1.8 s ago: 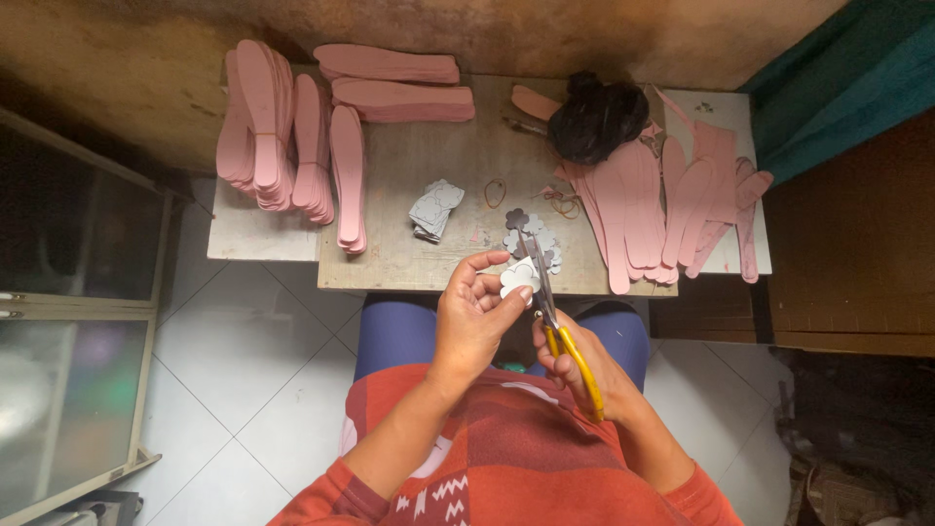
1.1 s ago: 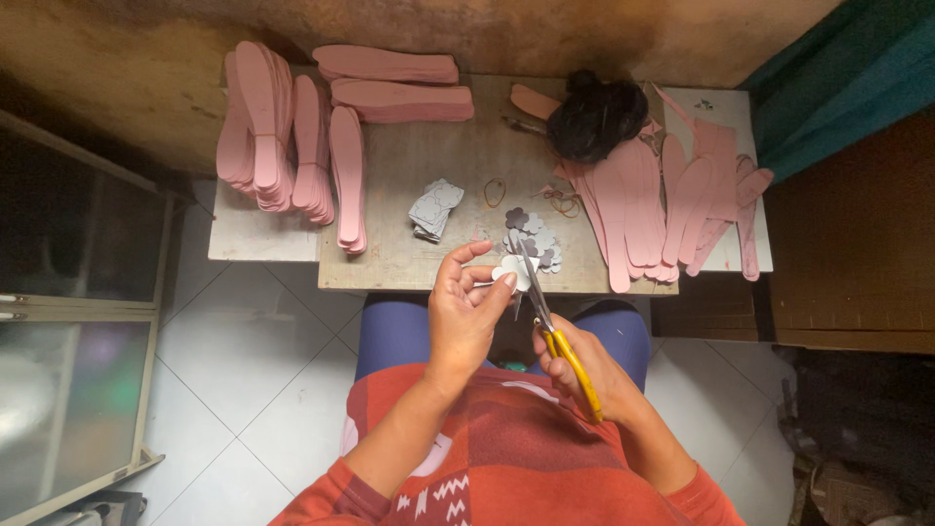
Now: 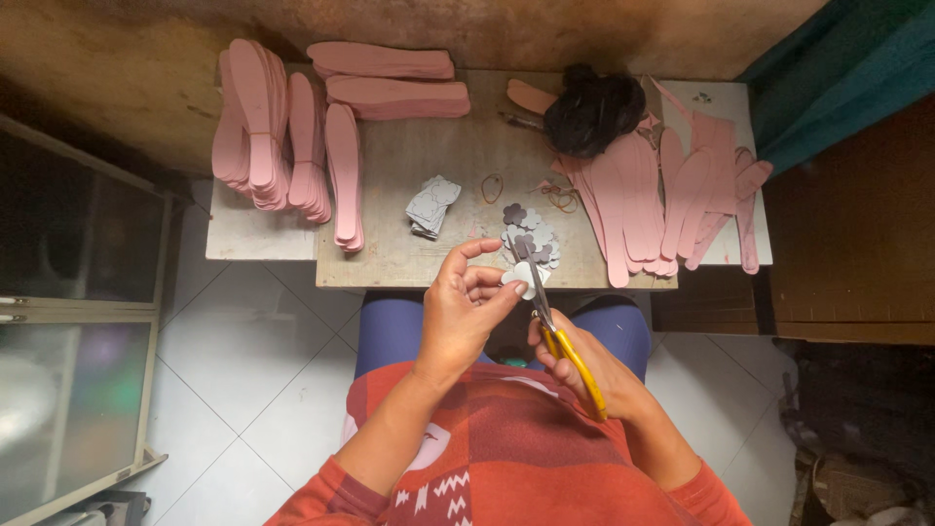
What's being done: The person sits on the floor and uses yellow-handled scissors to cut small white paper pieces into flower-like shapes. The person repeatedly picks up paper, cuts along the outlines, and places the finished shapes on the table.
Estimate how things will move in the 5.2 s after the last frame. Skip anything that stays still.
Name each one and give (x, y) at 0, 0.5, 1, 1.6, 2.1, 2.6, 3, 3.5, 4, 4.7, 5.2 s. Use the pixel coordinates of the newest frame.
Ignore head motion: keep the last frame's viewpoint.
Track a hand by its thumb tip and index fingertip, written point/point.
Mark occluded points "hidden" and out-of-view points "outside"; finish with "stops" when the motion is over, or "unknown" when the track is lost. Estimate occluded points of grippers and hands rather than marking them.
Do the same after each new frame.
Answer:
white paper flower cutout: (522, 278) (518, 283) (519, 284) (533, 290) (534, 292) (535, 294) (532, 295) (532, 298) (522, 295) (516, 298) (510, 286)
left hand: (519, 286)/(496, 244) (508, 288)/(482, 239) (516, 291)/(504, 262) (524, 294)/(514, 287) (533, 300)/(527, 298) (531, 301)/(526, 299) (530, 294)/(526, 280) (532, 300)/(527, 279) (522, 289)/(520, 274) (516, 294)/(506, 262) (517, 288)/(498, 256)
right hand: (558, 368)/(535, 339) (555, 373)/(550, 355) (576, 369)/(521, 340) (578, 362)/(522, 337) (570, 363)/(517, 306) (561, 367)/(526, 331) (558, 366)/(523, 313) (564, 369)/(525, 296) (561, 364)/(531, 340) (556, 367)/(531, 339) (556, 359)/(537, 351)

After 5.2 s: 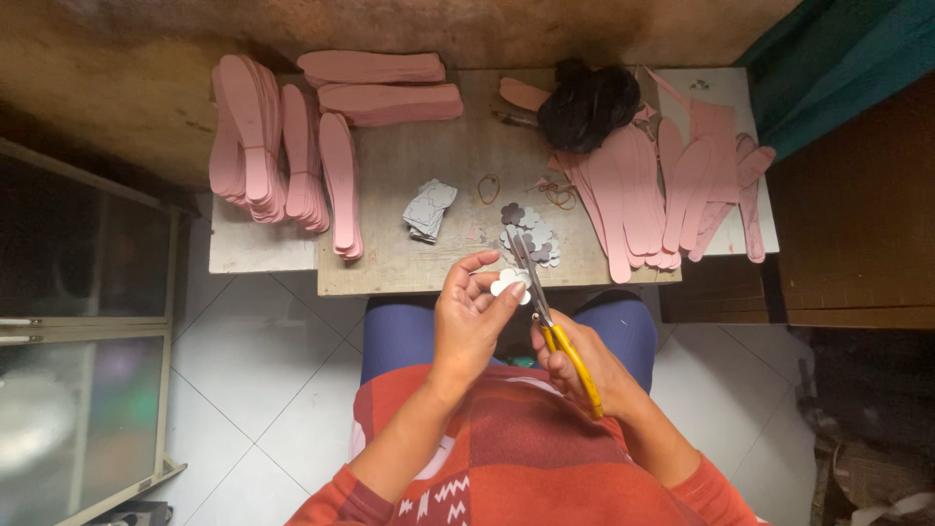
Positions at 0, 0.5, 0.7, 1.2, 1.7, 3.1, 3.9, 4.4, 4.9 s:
yellow-handled scissors: (549, 324) (548, 321) (548, 321) (545, 325) (545, 317) (543, 324) (540, 312) stops
left hand: (517, 288)/(497, 256) (524, 291)/(506, 265) (520, 290)/(502, 263) (507, 284)/(488, 255) (516, 285)/(497, 255) (503, 282)/(479, 245) (507, 278)/(498, 258) (515, 288)/(505, 281) (510, 278)/(500, 266)
right hand: (557, 359)/(541, 350) (554, 359)/(528, 328) (558, 359)/(531, 341) (554, 360)/(540, 351) (548, 353)/(523, 323) (548, 364)/(544, 349) (556, 341)/(517, 330) (557, 340)/(519, 327) (546, 341)/(529, 331)

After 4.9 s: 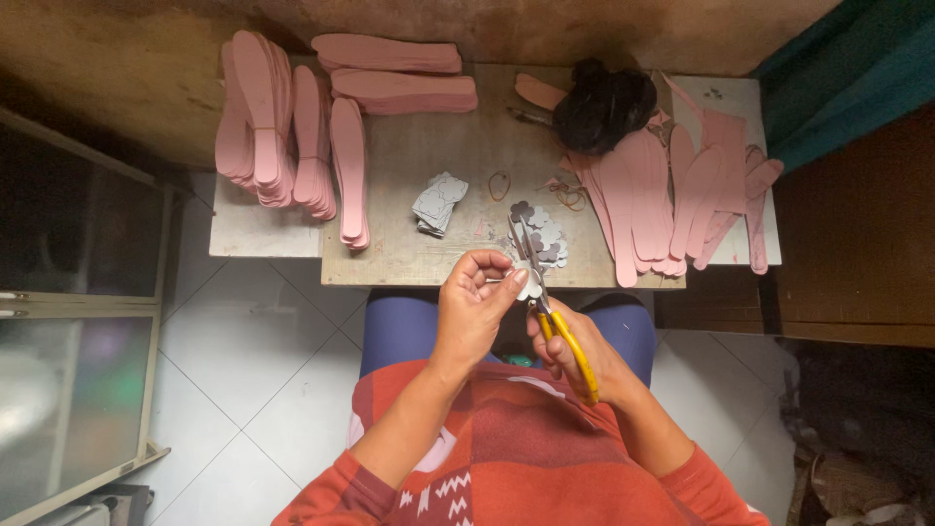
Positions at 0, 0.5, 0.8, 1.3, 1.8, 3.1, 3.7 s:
yellow-handled scissors: (546, 307) (536, 287) (531, 281) (525, 274) (519, 269) (539, 340) (541, 323)
white paper flower cutout: (526, 281) (514, 266) (507, 261) (495, 252) (488, 251) hidden hidden
white paper square with flower outline: hidden hidden hidden hidden hidden (490, 240) (495, 261)
left hand: (518, 277)/(508, 264) (513, 259)/(507, 246) (504, 253)/(499, 240) (489, 240)/(489, 228) (481, 236)/(482, 227) (493, 237)/(489, 206) (495, 262)/(483, 235)
right hand: (555, 342)/(533, 331) (545, 312)/(519, 305) (542, 308)/(524, 309) (524, 297)/(525, 304) (506, 287)/(524, 298) (517, 351)/(540, 359) (534, 349)/(514, 330)

